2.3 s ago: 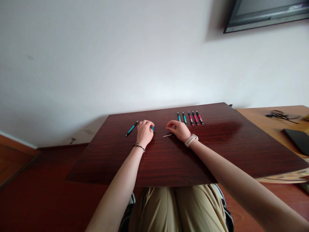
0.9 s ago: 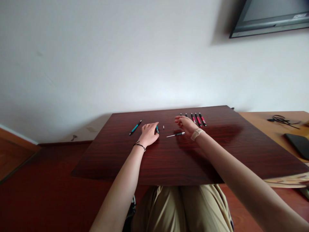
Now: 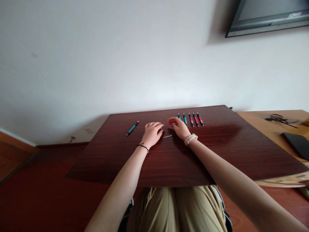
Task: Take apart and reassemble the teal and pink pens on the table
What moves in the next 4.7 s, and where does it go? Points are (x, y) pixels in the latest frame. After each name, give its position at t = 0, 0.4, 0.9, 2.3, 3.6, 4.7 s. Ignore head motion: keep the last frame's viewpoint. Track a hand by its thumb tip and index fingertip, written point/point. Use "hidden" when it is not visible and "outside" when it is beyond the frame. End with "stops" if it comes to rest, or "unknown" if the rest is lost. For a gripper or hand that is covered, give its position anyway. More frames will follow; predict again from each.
left hand: (162, 130)/(164, 126) (162, 132)/(163, 130) (158, 131)/(160, 128) (159, 130)/(160, 130) (160, 129)/(161, 130) (151, 125)/(154, 119)

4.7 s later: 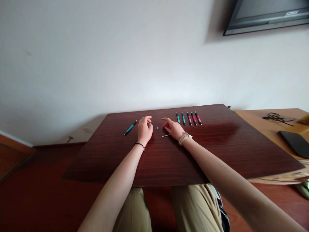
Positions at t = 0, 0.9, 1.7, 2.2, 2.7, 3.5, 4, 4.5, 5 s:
thin white ink refill: (166, 135) hidden hidden (166, 134) (166, 131) (167, 124) (146, 128) (137, 133) (136, 134)
black pen grip section: hidden hidden hidden hidden (173, 129) (178, 121) (178, 120) (177, 122) (177, 122)
small pen spring: hidden hidden hidden hidden hidden hidden (153, 123) (143, 129) hidden
left hand: (149, 124)/(152, 118) (170, 140)/(166, 145) (169, 138)/(165, 143) (163, 135)/(163, 136) (163, 132)/(162, 136) (159, 128)/(160, 131) (137, 134)/(140, 135) (130, 138)/(131, 141) (133, 140)/(132, 144)
right hand: (166, 128)/(161, 120) (166, 128)/(163, 120) (165, 127)/(164, 121) (167, 121)/(167, 117) (174, 122)/(170, 122) (182, 120)/(181, 120) (181, 119)/(180, 120) stops

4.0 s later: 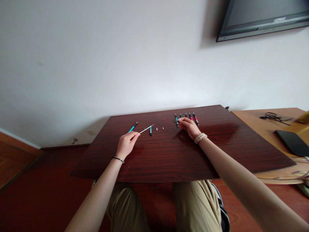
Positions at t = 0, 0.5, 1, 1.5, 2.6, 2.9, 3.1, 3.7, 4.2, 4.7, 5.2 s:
thin white ink refill: (146, 130) (138, 134) (137, 136) (137, 135) (138, 132) (138, 130) (137, 131) hidden hidden hidden hidden
small pen spring: (153, 125) (143, 130) hidden hidden (143, 133) (143, 133) (143, 133) hidden hidden hidden hidden
left hand: (138, 135)/(140, 136) (132, 139)/(132, 142) (134, 141)/(133, 145) (134, 141)/(133, 145) (138, 135)/(136, 139) (137, 134)/(136, 138) (137, 133)/(135, 137) (143, 134)/(142, 134) (142, 130)/(144, 128) (146, 130)/(146, 130) (146, 129)/(147, 130)

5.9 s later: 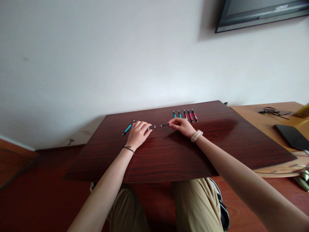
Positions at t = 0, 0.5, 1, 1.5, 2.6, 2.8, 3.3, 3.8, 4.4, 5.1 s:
black pen grip section: (166, 125) (160, 132) (159, 132) (159, 133) (158, 133) (158, 133) (157, 132) (157, 131) (155, 130) (133, 126)
small pen tip cone: hidden hidden hidden hidden hidden hidden hidden hidden (163, 130) (169, 124)
left hand: (150, 130)/(151, 127) (156, 135)/(156, 135) (156, 135)/(154, 138) (156, 136)/(155, 135) (155, 135)/(155, 136) (154, 134)/(153, 138) (153, 132)/(151, 138) (154, 132)/(150, 139) (151, 131)/(149, 136) (130, 121)/(133, 126)
right hand: (169, 126)/(169, 124) (163, 133)/(163, 133) (163, 133)/(163, 133) (163, 134)/(163, 133) (163, 134)/(163, 133) (163, 134)/(162, 133) (162, 133)/(162, 132) (162, 133)/(162, 132) (164, 131)/(164, 131) (170, 125)/(169, 124)

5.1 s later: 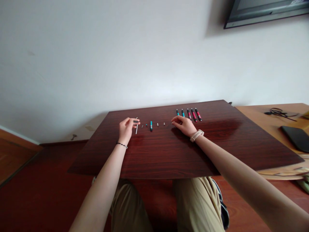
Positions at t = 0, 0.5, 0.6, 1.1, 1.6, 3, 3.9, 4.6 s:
black pen grip section: (136, 122) (134, 123) (134, 123) (133, 123) (132, 125) (126, 130) stops
teal pen: (132, 124) (132, 124) (132, 124) (132, 124) (132, 124) (124, 125) stops
left hand: (134, 118)/(136, 123) (132, 124)/(131, 123) (132, 125)/(132, 124) (133, 124)/(133, 123) (134, 126)/(134, 124) (122, 126)/(121, 127) (134, 126)/(133, 128) (133, 126)/(131, 127)
right hand: (173, 123)/(172, 122) (173, 124)/(173, 123) (173, 124)/(172, 123) (174, 124)/(173, 123) (174, 123)/(172, 123) (174, 123)/(173, 123) (177, 121)/(176, 117) (186, 117)/(188, 116)

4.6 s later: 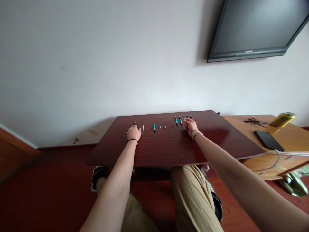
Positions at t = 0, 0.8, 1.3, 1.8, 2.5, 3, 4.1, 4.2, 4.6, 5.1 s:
black pen grip section: (137, 128) (137, 128) (137, 128) (137, 128) (136, 127) hidden (155, 125) (156, 125) (158, 126) (163, 126)
left hand: (140, 128)/(138, 129) (133, 127)/(133, 132) unknown
right hand: (183, 120)/(185, 120) (189, 120)/(195, 125) (189, 120)/(196, 124) (189, 120)/(196, 124) (188, 121)/(195, 124) (189, 121)/(196, 125) (172, 125)/(173, 125) (173, 126)/(174, 126) (173, 127)/(174, 127) (168, 127)/(169, 127)

